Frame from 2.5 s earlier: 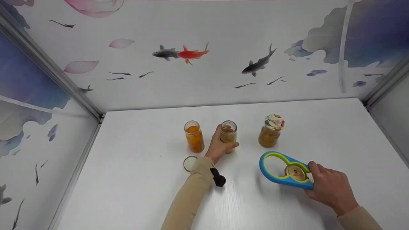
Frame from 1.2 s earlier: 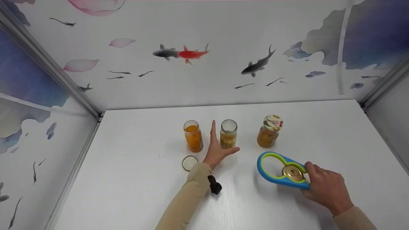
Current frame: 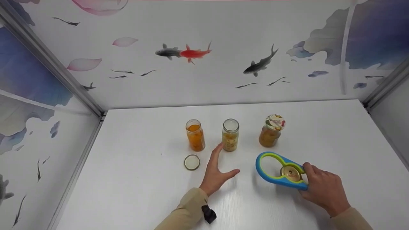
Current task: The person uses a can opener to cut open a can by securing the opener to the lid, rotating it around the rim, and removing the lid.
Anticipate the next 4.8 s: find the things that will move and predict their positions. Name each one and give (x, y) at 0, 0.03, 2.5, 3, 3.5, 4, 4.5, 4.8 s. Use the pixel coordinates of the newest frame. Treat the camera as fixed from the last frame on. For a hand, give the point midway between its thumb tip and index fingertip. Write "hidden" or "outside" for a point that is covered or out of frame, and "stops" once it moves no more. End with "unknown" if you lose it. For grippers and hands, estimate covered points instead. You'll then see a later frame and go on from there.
blue and green jar opener: (282, 171) (282, 171) (249, 175) (252, 173) (262, 167) (266, 166) (268, 167) (270, 167)
gold metal jar lid: (291, 173) (291, 173) (257, 176) (249, 173) (242, 170) (235, 167) (232, 164) (232, 163)
right hand: (304, 177) (304, 177) (268, 179) (269, 178) (279, 174) (284, 174) (287, 175) (287, 176)

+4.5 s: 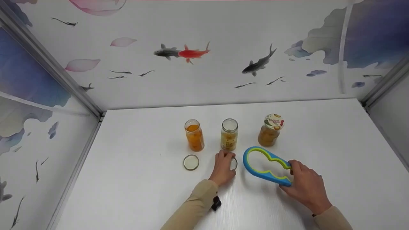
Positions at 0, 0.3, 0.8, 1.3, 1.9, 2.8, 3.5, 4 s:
blue and green jar opener: (267, 166) (269, 166) (273, 167) (280, 166) (288, 167) (298, 170) (302, 166) (305, 164)
white patterned jar lid: (274, 121) (274, 121) (274, 121) (274, 121) (274, 121) (274, 121) (270, 124) (269, 129)
left hand: (238, 164) (238, 163) (240, 159) (249, 159) (259, 145) (271, 128) (272, 132) (270, 135)
right hand: (286, 175) (286, 175) (291, 177) (299, 177) (306, 182) (316, 183) (318, 180) (319, 180)

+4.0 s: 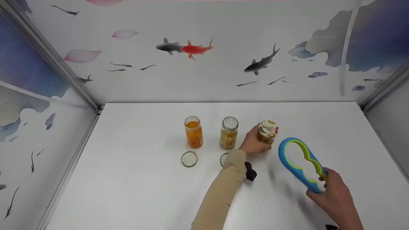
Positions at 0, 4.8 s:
blue and green jar opener: (303, 165) (270, 172)
white patterned jar lid: (268, 128) (277, 171)
right hand: (316, 181) (294, 167)

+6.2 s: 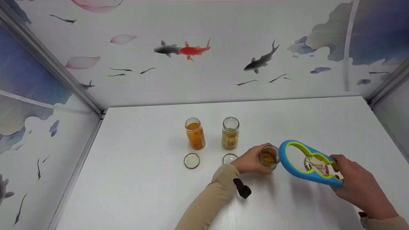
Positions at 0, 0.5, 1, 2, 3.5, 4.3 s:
blue and green jar opener: (311, 164) (316, 168) (316, 171) (313, 174) (305, 176) (294, 177)
white patterned jar lid: (317, 166) (322, 171) (323, 174) (319, 177) (311, 179) (299, 181)
wide glass jar of amber fruit: (268, 158) (268, 151) (268, 145) (269, 135) stops
left hand: (277, 164) (276, 155) (277, 148) (278, 137) (269, 131) (262, 148)
right hand: (330, 172) (337, 178) (338, 180) (334, 184) (324, 185) (313, 187)

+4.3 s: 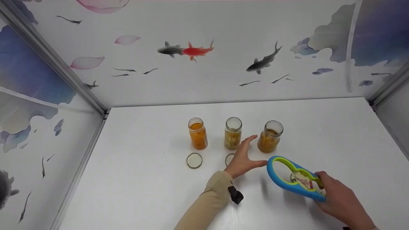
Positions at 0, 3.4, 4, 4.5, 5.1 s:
blue and green jar opener: (296, 178) (278, 176) (289, 170) (298, 171) (303, 171)
white patterned jar lid: (302, 181) (278, 176) (271, 171) (265, 166) (269, 166)
left hand: (265, 148) (278, 167) (275, 168) (277, 166) (279, 165)
right hand: (315, 187) (296, 181) (309, 179) (318, 183) (324, 185)

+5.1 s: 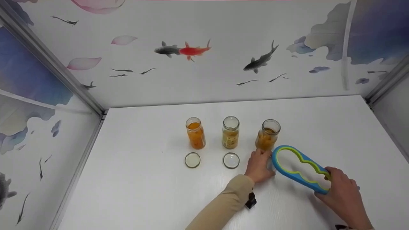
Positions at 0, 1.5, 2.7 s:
left hand: (276, 164) (255, 164) unknown

